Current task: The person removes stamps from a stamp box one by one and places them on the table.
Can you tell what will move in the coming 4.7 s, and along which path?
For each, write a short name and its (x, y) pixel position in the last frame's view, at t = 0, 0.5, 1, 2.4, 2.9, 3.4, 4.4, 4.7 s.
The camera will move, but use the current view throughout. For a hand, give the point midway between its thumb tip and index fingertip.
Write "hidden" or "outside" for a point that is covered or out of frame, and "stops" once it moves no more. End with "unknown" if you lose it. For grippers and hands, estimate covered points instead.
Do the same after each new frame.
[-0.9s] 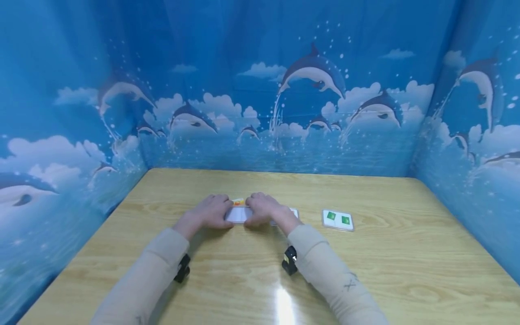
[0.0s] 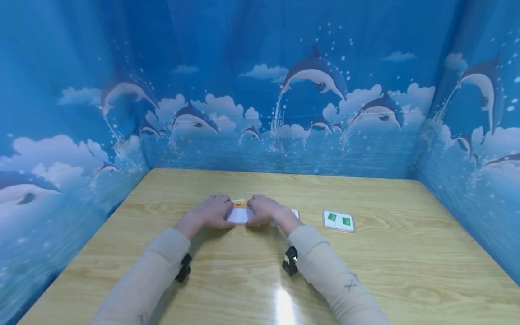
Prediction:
left hand: (234, 218) (234, 219) (235, 219) (232, 218) (232, 219) (235, 219) (242, 206) (251, 204)
right hand: (245, 216) (246, 217) (247, 217) (245, 218) (244, 218) (243, 217) (256, 205) (272, 204)

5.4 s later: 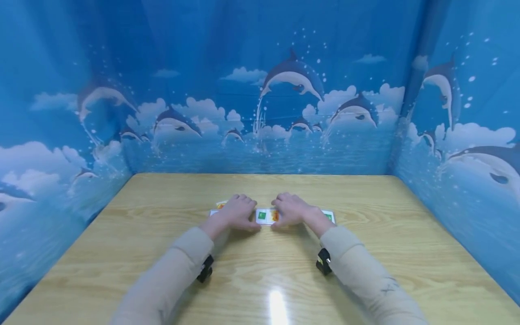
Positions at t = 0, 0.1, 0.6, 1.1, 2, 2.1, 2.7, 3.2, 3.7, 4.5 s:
clear plastic box lid: (269, 217) (269, 217) (269, 215) (269, 215) (268, 215) (269, 215) (267, 215) (267, 215) (269, 213) (289, 213)
right hand: (270, 215) (271, 217) (271, 218) (271, 219) (271, 219) (271, 219) (270, 219) (269, 217) (272, 213) (282, 214)

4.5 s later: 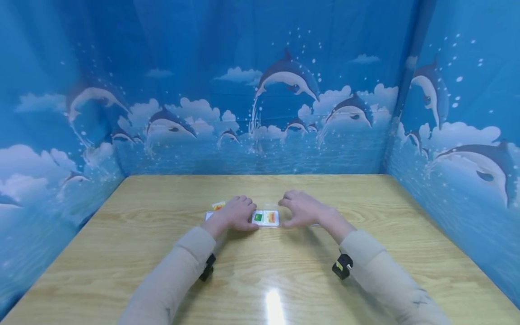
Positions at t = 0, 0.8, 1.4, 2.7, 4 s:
clear plastic box lid: (286, 214) (268, 242) (266, 247) stops
right hand: (279, 215) (270, 244) (267, 249) (269, 213) (269, 211)

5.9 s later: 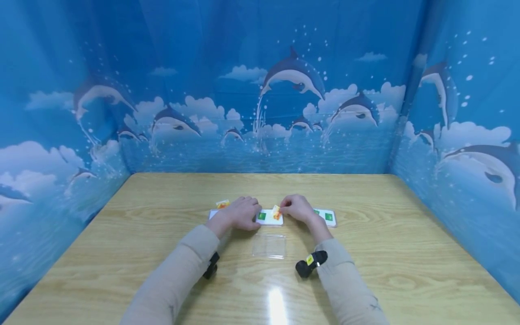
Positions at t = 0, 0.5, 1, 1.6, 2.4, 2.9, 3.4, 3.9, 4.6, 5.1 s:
orange and yellow stamp: (277, 212) (278, 201) (279, 197) (278, 202) stops
right hand: (279, 209) (283, 199) (284, 196) (283, 201) (282, 202) (283, 198) (277, 194) (268, 200) (262, 212) (262, 214)

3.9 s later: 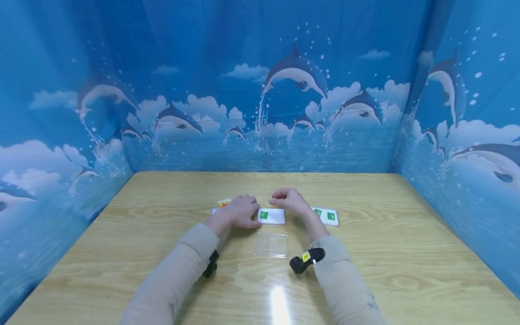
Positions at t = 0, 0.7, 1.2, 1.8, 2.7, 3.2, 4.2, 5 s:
green stamp: (264, 215) (264, 215) (264, 215) (263, 214) (264, 213) (264, 212) (269, 198) (264, 196)
right hand: (270, 199) (264, 211) (264, 213) (262, 213) (264, 212) (265, 211) (272, 198) (267, 196)

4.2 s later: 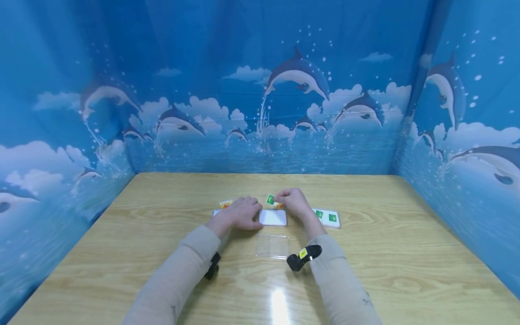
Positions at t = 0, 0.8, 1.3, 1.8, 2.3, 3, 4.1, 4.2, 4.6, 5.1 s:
left hand: (262, 218) (262, 219) (262, 219) (262, 219) (260, 211) (249, 203) (264, 229) (264, 232) (265, 244) (267, 246)
right hand: (274, 199) (269, 198) (268, 200) (270, 196) (278, 187) (279, 192) (284, 231) (283, 235) (279, 245) (277, 244)

